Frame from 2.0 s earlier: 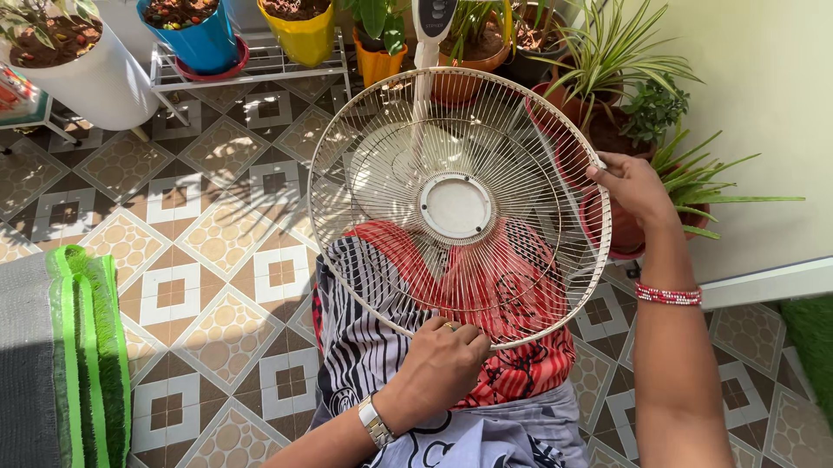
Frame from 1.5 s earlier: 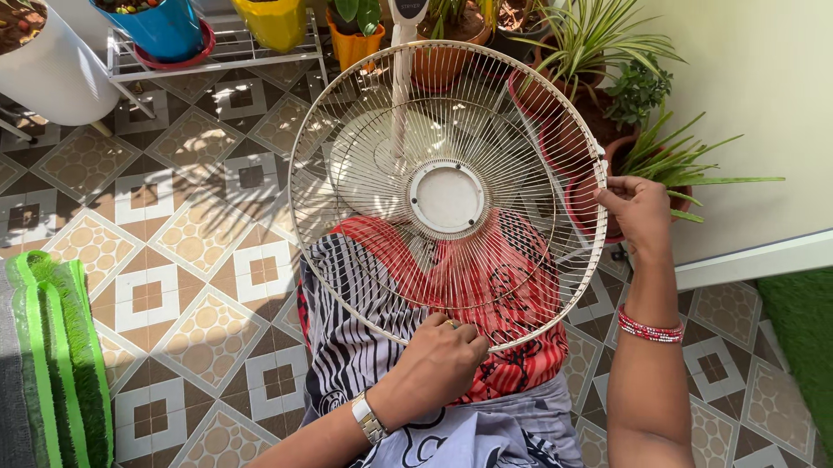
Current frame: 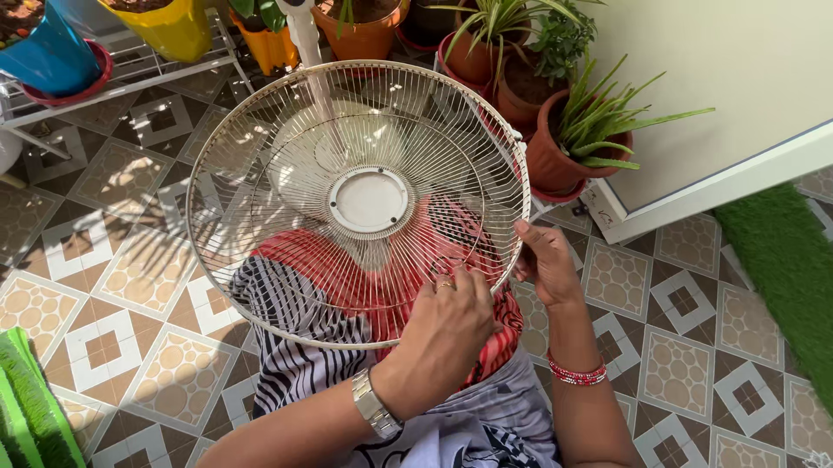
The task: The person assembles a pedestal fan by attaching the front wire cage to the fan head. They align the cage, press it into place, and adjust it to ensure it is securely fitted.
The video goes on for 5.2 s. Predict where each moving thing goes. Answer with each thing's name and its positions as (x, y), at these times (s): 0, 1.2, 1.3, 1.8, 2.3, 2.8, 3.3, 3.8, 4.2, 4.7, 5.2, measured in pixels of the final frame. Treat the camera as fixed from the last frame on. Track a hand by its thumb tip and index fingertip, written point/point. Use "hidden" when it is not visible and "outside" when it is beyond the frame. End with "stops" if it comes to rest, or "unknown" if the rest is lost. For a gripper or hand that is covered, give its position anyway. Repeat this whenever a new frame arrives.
white wire front fan cage: (368, 203) (371, 199) (371, 198) (371, 193) (374, 188) (382, 178) (382, 175) (385, 187) (392, 185) (387, 188) (389, 192)
left hand: (487, 327)/(467, 278) (397, 332)/(400, 310) (397, 332)/(398, 310) (397, 338)/(393, 321) (404, 344)/(391, 334) (413, 345)/(397, 344) (411, 355)/(408, 348) (423, 362)/(417, 355) (341, 289)/(333, 271) (193, 203)/(220, 181) (215, 203)/(219, 177)
right hand: (525, 226)/(516, 251) (438, 309)/(441, 295) (435, 314)/(440, 296) (442, 326)/(440, 307) (488, 278)/(494, 273) (542, 235)/(531, 253) (529, 243)/(523, 244) (525, 226)/(531, 198) (525, 230)/(526, 194) stops

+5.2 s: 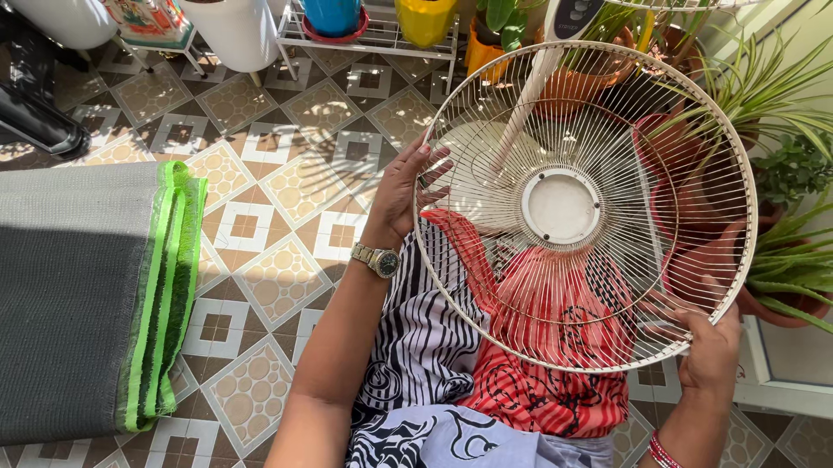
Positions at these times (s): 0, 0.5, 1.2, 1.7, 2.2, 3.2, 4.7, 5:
white wire front fan cage: (566, 207) (572, 208) (573, 208) (574, 213) (561, 233) (562, 206) outside outside
left hand: (426, 149)/(431, 132) (429, 147)/(430, 127) (441, 133)/(442, 119) (434, 144)/(436, 125) (423, 172)/(424, 152) (370, 213)/(349, 153) outside outside
right hand: (683, 312)/(705, 275) (691, 312)/(719, 279) (694, 315)/(721, 284) (700, 318)/(732, 284) (712, 322)/(712, 292) (693, 332)/(704, 303) outside unknown

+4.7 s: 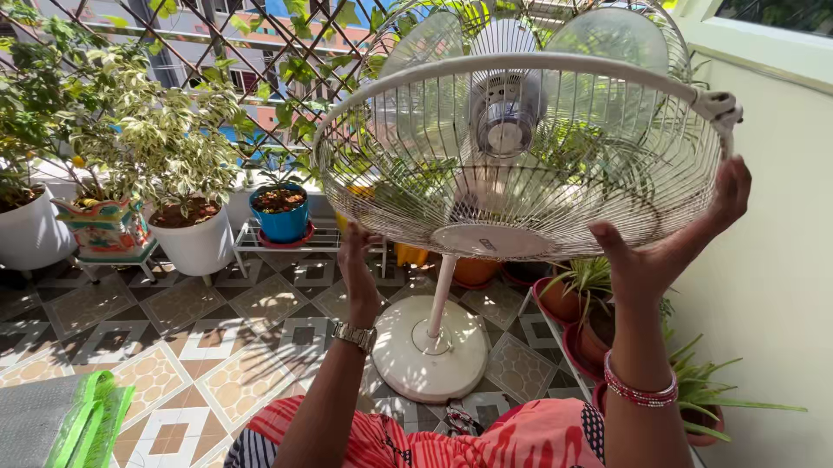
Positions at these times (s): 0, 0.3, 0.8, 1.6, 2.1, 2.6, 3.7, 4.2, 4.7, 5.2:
white wire front fan cage: (505, 189) (501, 153) (490, 149) (503, 140) (501, 141) (500, 143) (498, 142) (505, 148) (513, 151) (508, 145)
left hand: (350, 230)/(363, 225) (395, 221)/(396, 216) (410, 224)/(398, 215) (436, 221)/(432, 215) (441, 220)/(421, 218) (437, 219)/(420, 209) (474, 31)/outside outside outside outside
right hand: (591, 227)/(721, 175) (566, 146)/(684, 53) (531, 113)/(619, 24) (546, 77)/outside (565, 84)/outside (573, 90)/outside (553, 88)/outside (564, 92)/outside stops

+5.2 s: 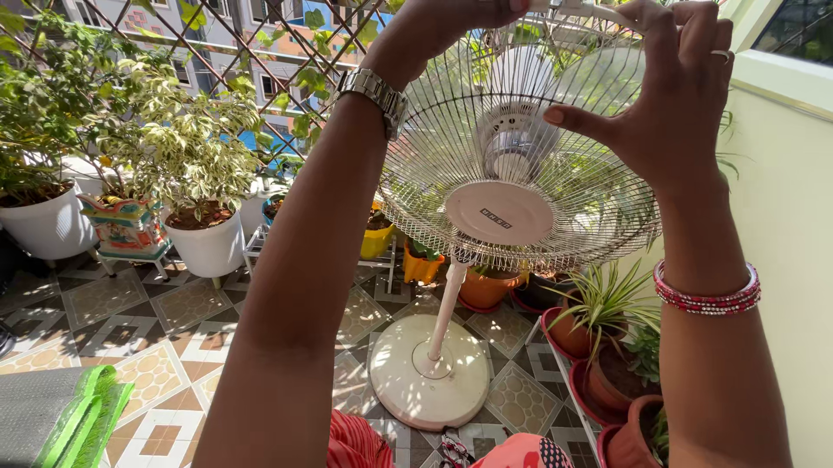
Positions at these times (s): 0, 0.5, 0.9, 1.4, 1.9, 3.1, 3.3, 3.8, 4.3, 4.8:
white wire front fan cage: (508, 173) (503, 169) (509, 166) (513, 163) (518, 167) (516, 167) (516, 166) (519, 160) (518, 166) (508, 162)
left hand: (511, 14)/(514, 6) (519, 20)/(524, 7) (519, 17)/(521, 11) (536, 14)/(534, 18) (538, 11)/outside (530, 19)/(534, 11) (533, 17)/(533, 11) (518, 11)/(521, 5) unknown
right hand: (560, 125)/(635, 29) (561, 136)/(628, 53) (578, 119)/(639, 36) (616, 95)/(663, 46) (642, 29)/(654, 30) (659, 49)/(653, 29) (682, 69)/(673, 43) (681, 102)/(691, 77) (713, 108)/(702, 94) (704, 108)/(692, 96)

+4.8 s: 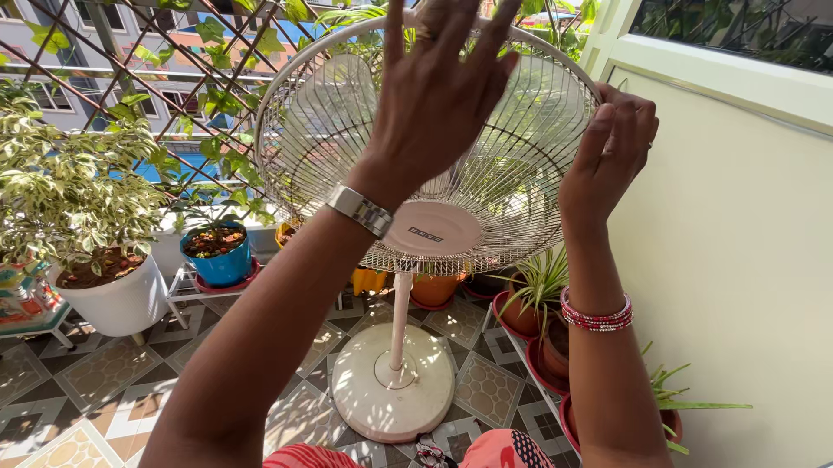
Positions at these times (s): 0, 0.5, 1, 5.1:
white wire front fan cage: (429, 182) (420, 178) (415, 179) (443, 197)
left hand: (504, 52)/(493, 4) (568, 72)/(550, 68) (564, 73)/(552, 73) (559, 118)/(541, 125)
right hand: (608, 108)/(594, 95) (623, 136)/(600, 130) (615, 151)/(597, 154) (544, 243)/(564, 237)

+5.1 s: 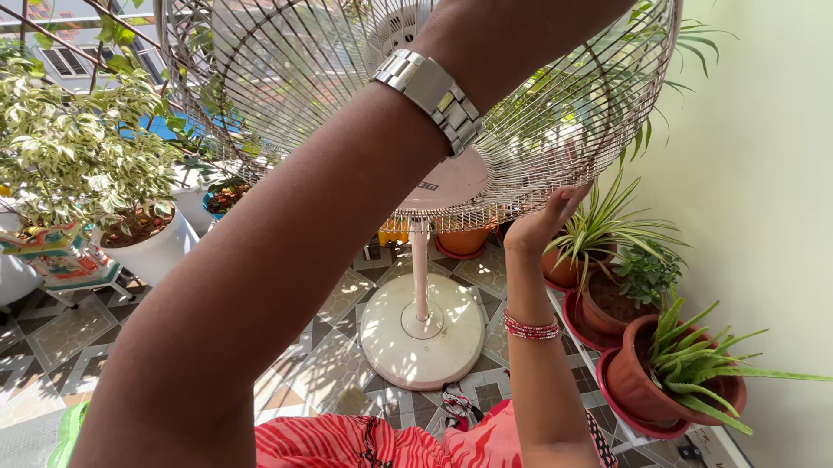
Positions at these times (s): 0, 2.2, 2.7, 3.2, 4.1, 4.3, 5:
white wire front fan cage: (436, 137) (473, 134) (434, 126) (421, 118) (434, 136) stops
right hand: (566, 188)/(593, 180) (464, 233)/(479, 210) (449, 230)/(474, 206) (455, 226)/(471, 215) (464, 242)/(483, 216) (465, 243)/(484, 218) (469, 238)/(501, 219)

